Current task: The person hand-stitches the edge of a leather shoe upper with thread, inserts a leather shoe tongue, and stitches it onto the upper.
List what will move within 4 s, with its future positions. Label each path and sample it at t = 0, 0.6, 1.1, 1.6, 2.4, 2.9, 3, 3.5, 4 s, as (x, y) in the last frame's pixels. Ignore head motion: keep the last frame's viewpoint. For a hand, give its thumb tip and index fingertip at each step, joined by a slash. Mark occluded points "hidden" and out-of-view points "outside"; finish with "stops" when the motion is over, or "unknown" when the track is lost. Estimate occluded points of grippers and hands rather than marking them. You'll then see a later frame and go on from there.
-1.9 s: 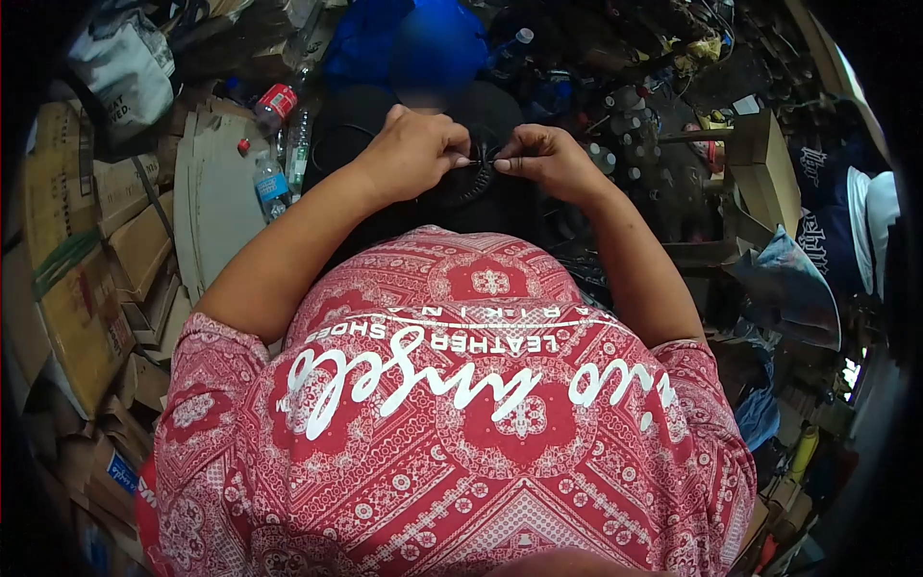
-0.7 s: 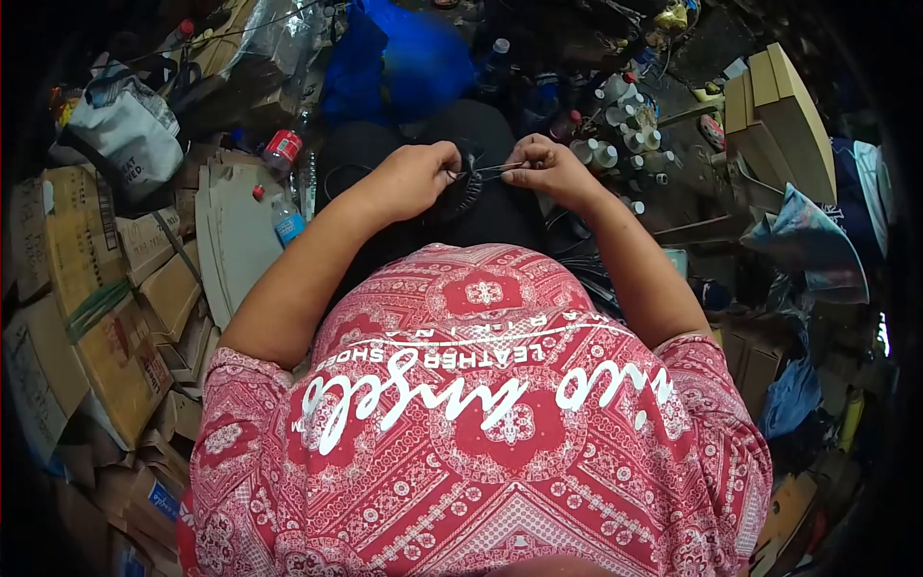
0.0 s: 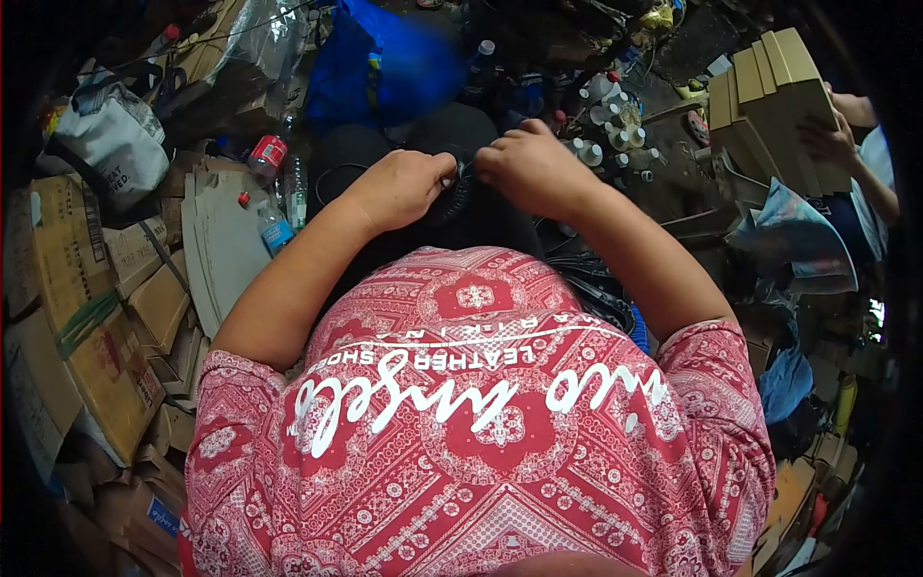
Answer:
black leather shoe upper: (448, 192) (429, 187) (433, 184) (426, 174) (441, 187) stops
black stitching thread: (470, 167) (399, 171) (490, 164) (475, 150) (468, 167) (476, 168) (477, 170) (466, 175) (466, 171)
left hand: (442, 182)/(446, 173) (256, 185)/(262, 187) (284, 217)/(285, 208) (323, 181)/(329, 148) (453, 172)/(458, 162) (463, 174)/(467, 165) (460, 175)/(470, 165) (451, 181)/(469, 170) (448, 167)/(458, 152)
right hand: (489, 177)/(488, 168) (564, 118)/(558, 127) (561, 172)/(551, 158) (589, 183)/(573, 168) (484, 180)/(476, 171) (489, 180)/(482, 173) (489, 182)/(481, 173) (496, 181)/(475, 177) (483, 177)/(470, 170)

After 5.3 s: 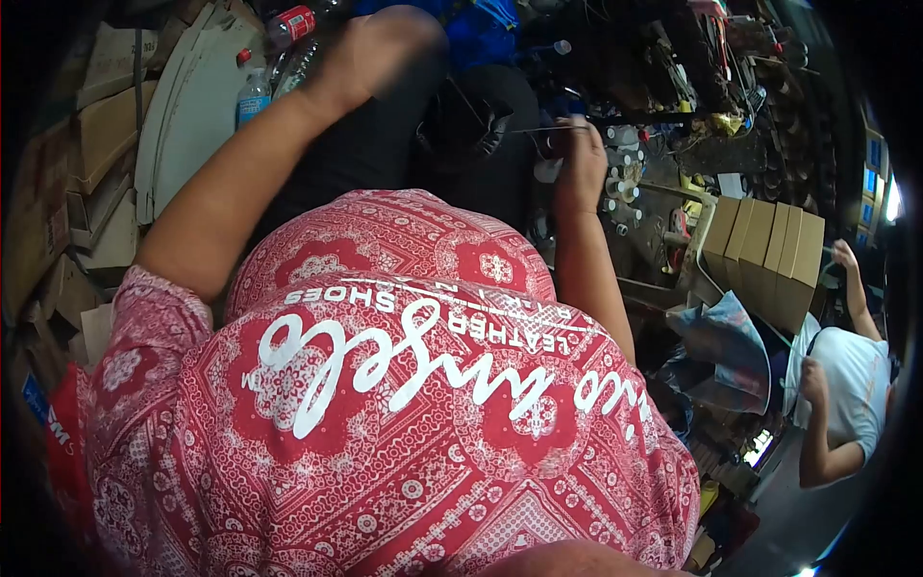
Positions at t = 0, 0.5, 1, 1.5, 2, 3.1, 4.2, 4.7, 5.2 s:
black leather shoe upper: (461, 124) (469, 119) (469, 119) (492, 149) (511, 170) (520, 146) (481, 135) (483, 146) (475, 147)
black stitching thread: (531, 130) (525, 141) (553, 174) (553, 174) hidden (508, 104) (422, 129) (548, 168) (573, 164)
left hand: (428, 33)/(438, 40) (430, 9)/(436, 43) (395, 100)/(402, 79) (462, 175)/(476, 141) (502, 175)/(513, 175) (494, 160)/(500, 167) outside (528, 140)/(523, 125) (524, 141)/(519, 131)
right hand: (574, 118)/(559, 128) (605, 136)/(590, 157) (595, 113)/(597, 82) (545, 164)/(548, 143) (563, 209)/(548, 200) (562, 222)/(552, 223) (519, 141)/(522, 141) (536, 174)/(546, 187) (573, 189)/(578, 211)

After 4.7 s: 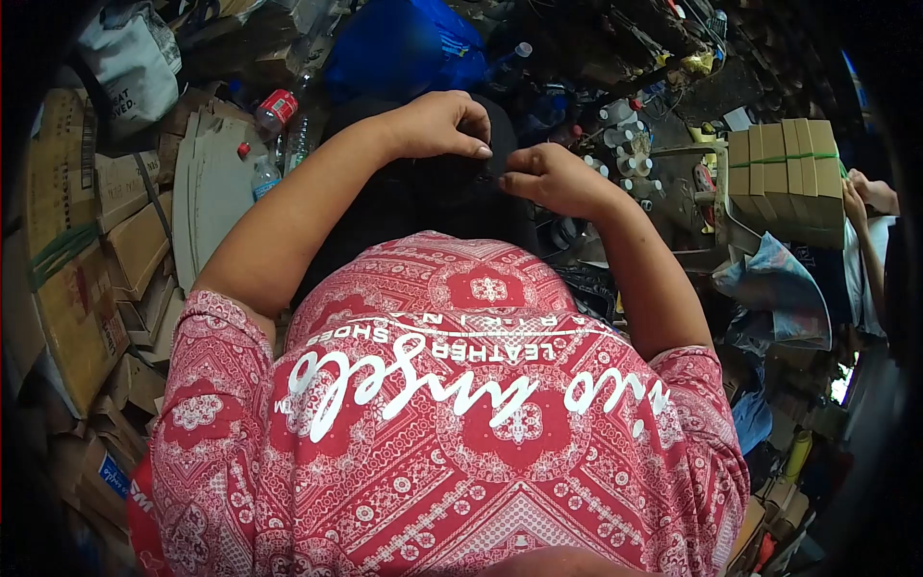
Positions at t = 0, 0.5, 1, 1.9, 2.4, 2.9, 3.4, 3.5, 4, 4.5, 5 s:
black stitching thread: (495, 177) (501, 168) (488, 152) (358, 198) (358, 201) (357, 202) (357, 204) (357, 203) (489, 155) stops
left hand: (485, 155)/(479, 143) (480, 158)/(476, 150) (473, 150)/(482, 149) (467, 149)/(482, 149) (474, 152)/(485, 154) (479, 152)/(487, 153) (480, 154)/(476, 155) (482, 154)/(477, 155) (478, 154)/(485, 149) (472, 159)/(491, 152) (471, 150)/(488, 141)
right hand: (500, 184)/(517, 192) (533, 186)/(548, 204) (519, 179)/(506, 162) (505, 188)/(495, 171) (506, 190)/(497, 177) (503, 177)/(501, 170) (513, 191)/(498, 172) (513, 190)/(498, 171) (514, 178)/(500, 166) (516, 178)/(498, 166) (509, 176)/(497, 161)

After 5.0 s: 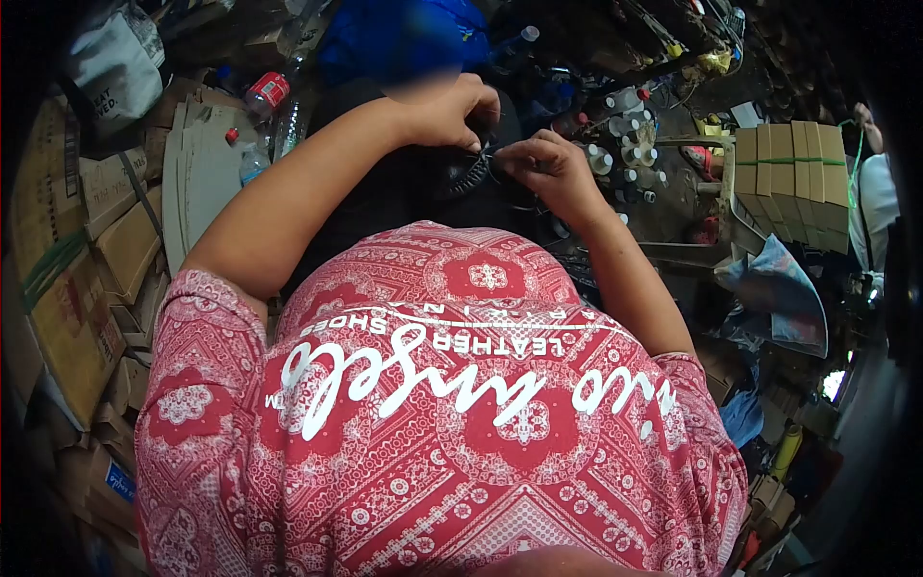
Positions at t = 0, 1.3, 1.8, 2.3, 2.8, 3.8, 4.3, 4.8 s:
left hand: (471, 141)/(490, 132) (455, 163)/(470, 154) (445, 155)/(460, 152) (448, 159)/(463, 154) (455, 142)/(470, 145) (445, 161)/(467, 157) (444, 156)/(466, 154) (454, 153)/(467, 145)

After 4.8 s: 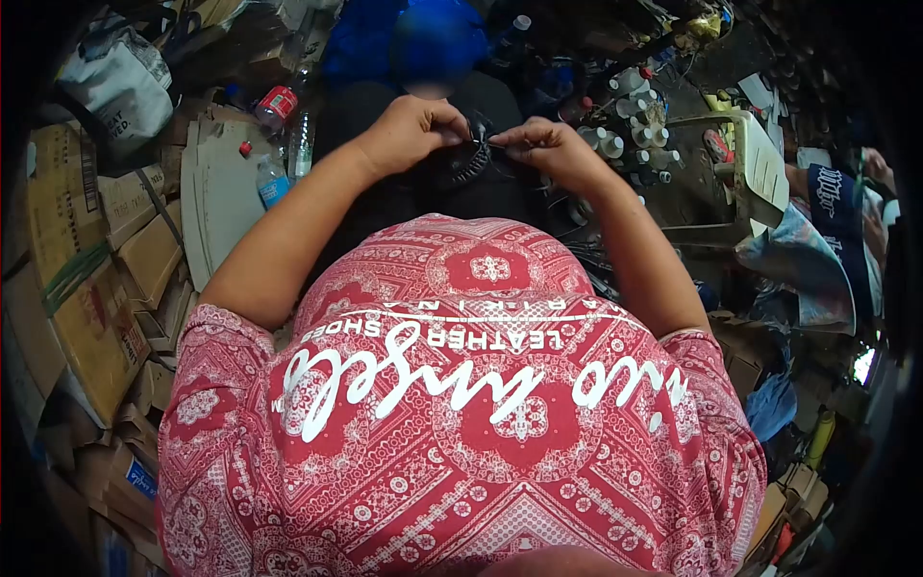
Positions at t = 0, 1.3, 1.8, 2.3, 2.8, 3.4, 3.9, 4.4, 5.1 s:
left hand: (451, 141)/(463, 132) (439, 140)/(454, 134) (451, 140)/(467, 134) (440, 142)/(460, 138) (447, 149)/(460, 142) (439, 147)/(456, 141) stops

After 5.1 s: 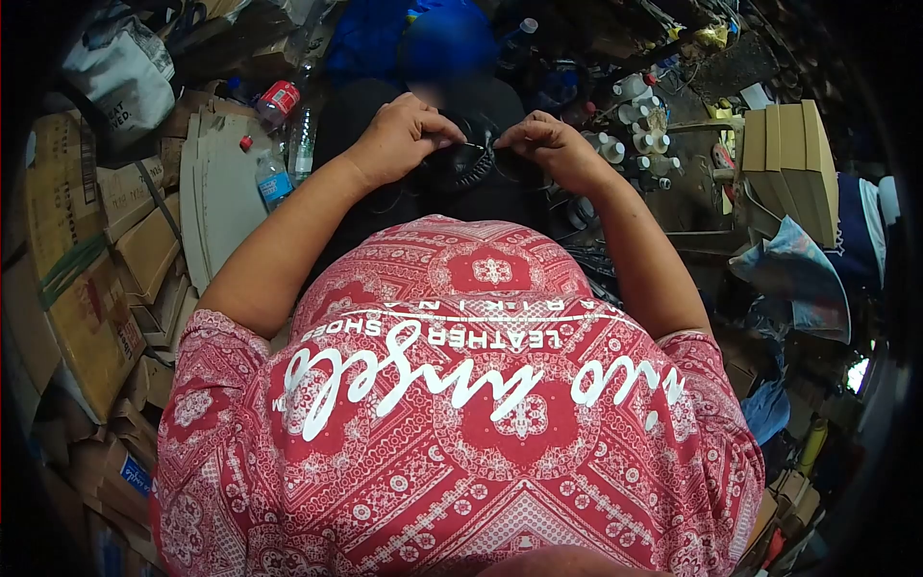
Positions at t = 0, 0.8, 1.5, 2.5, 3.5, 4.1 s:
left hand: (444, 142)/(459, 138) (448, 152)/(464, 145) (456, 160)/(463, 150) (470, 144)/(475, 136) (448, 144)/(448, 134) (441, 152)/(447, 143)
right hand: (518, 150)/(499, 145) (515, 162)/(496, 146) (507, 166)/(495, 146) (501, 159)/(507, 152) (513, 155)/(516, 149) (514, 157)/(514, 143)

